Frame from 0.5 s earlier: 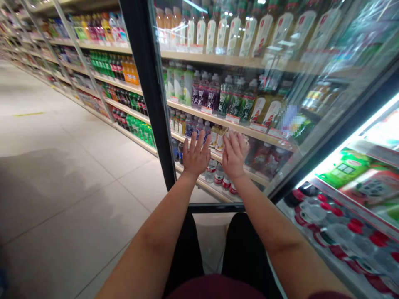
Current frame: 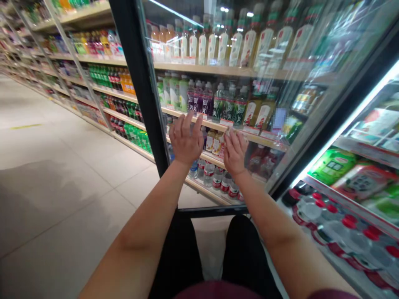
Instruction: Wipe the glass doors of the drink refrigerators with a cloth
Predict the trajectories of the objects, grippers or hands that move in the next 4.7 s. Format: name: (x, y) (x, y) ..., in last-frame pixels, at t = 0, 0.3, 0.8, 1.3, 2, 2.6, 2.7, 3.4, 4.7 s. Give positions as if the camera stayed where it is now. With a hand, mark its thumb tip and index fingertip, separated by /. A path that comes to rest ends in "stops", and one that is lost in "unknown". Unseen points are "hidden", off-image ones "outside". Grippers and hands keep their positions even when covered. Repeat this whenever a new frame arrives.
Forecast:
crumpled pale cleaning cloth: (234, 136) (241, 106) (260, 99) (271, 107) (289, 115) (299, 104) (286, 113) (257, 82) (198, 98)
left hand: (200, 133)/(200, 117) (200, 120)/(200, 99) (200, 121)/(200, 99) (204, 119)/(196, 101) (202, 120)/(198, 99) (201, 121)/(198, 101) (200, 122)/(198, 102) (199, 124)/(199, 104) (199, 112)/(202, 100)
right hand: (228, 144)/(223, 134) (237, 122)/(235, 107) (254, 114)/(256, 98) (263, 119)/(264, 104) (282, 124)/(286, 111) (292, 112)/(298, 101) (279, 120)/(285, 107) (251, 97)/(252, 78) (235, 110)/(238, 90)

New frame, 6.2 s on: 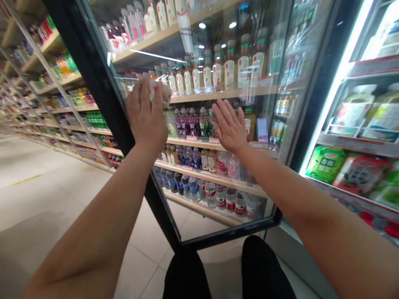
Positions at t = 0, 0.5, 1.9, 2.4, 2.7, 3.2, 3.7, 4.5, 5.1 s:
crumpled pale cleaning cloth: (156, 91) (147, 73) (166, 117) (176, 144) (155, 126) (158, 110) (163, 90) (150, 46) (173, 96)
left hand: (166, 109)/(160, 88) (152, 93)/(140, 65) (172, 134)/(179, 118) (175, 155)/(187, 143) (163, 143)/(171, 129) (168, 126)/(172, 110) (171, 107)/(177, 90) (159, 69)/(163, 52) (175, 107)/(183, 96)
right hand: (216, 124)/(213, 106) (220, 116)/(218, 98) (222, 117)/(218, 98) stops

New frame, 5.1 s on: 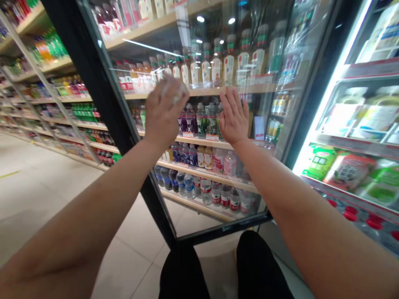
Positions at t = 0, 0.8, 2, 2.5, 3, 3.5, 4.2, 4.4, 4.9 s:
crumpled pale cleaning cloth: (173, 89) (145, 93) (187, 124) (198, 136) (217, 108) (221, 101) (190, 59) (211, 22) outside
black-framed glass refrigerator door: (206, 110) (205, 111) (205, 111) (205, 109) (208, 101) (208, 101) (207, 102) (208, 101) (204, 103)
left hand: (175, 101)/(184, 90) (157, 116)/(162, 96) (185, 137)/(197, 130) (195, 148)/(207, 134) (200, 143)/(202, 119) (182, 134)/(179, 112) stops
right hand: (223, 115)/(220, 93) (223, 115)/(219, 95) (223, 115)/(219, 92) (221, 120)/(219, 101) (219, 120)/(217, 101) (220, 118)/(211, 103) (196, 77)/(184, 52) (205, 40)/(196, 17) (195, 23)/outside

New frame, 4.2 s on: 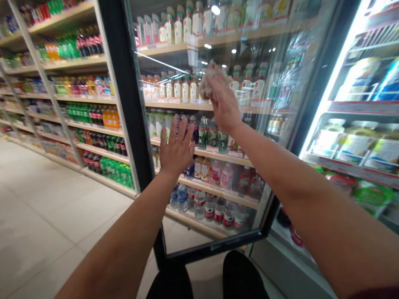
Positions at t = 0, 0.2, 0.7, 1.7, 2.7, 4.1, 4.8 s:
crumpled pale cleaning cloth: (211, 82) (231, 59) (230, 36) (234, 47) (225, 55) (276, 95) (274, 104)
right hand: (213, 97)/(206, 76) (225, 70)/(219, 54) (219, 58)/(216, 33) (229, 65)/(220, 39) (220, 81)/(206, 62) (263, 101)/(271, 85) (262, 113)/(265, 96)

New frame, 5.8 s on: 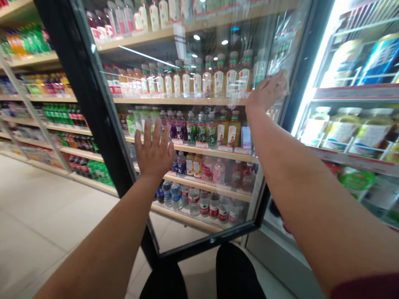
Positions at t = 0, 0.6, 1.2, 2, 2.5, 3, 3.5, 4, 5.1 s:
crumpled pale cleaning cloth: (279, 85) (254, 68) (267, 92) (271, 110) (272, 118) (220, 134) (218, 129) (204, 127) (218, 98)
right hand: (271, 80)/(281, 72) (247, 79)/(251, 60) (258, 100)/(259, 82) (261, 114)/(267, 100) (265, 121)/(268, 108) (220, 146)/(206, 136) (218, 143)/(205, 131) (204, 140)/(191, 127) (207, 112)/(204, 88)

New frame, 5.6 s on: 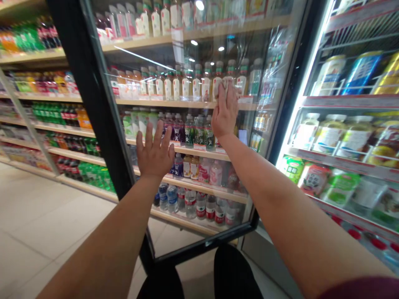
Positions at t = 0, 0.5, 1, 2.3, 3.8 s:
crumpled pale cleaning cloth: (228, 89) (233, 99) (236, 107) (192, 41) (207, 34)
left hand: (173, 146)/(171, 126) (173, 146)/(172, 127) (173, 146)/(171, 127) (169, 97)/(162, 67) (168, 98)/(161, 71)
right hand: (220, 104)/(221, 82) (223, 112)/(222, 92) (227, 116)/(227, 97) (191, 67)/(176, 45) (196, 39)/(189, 16)

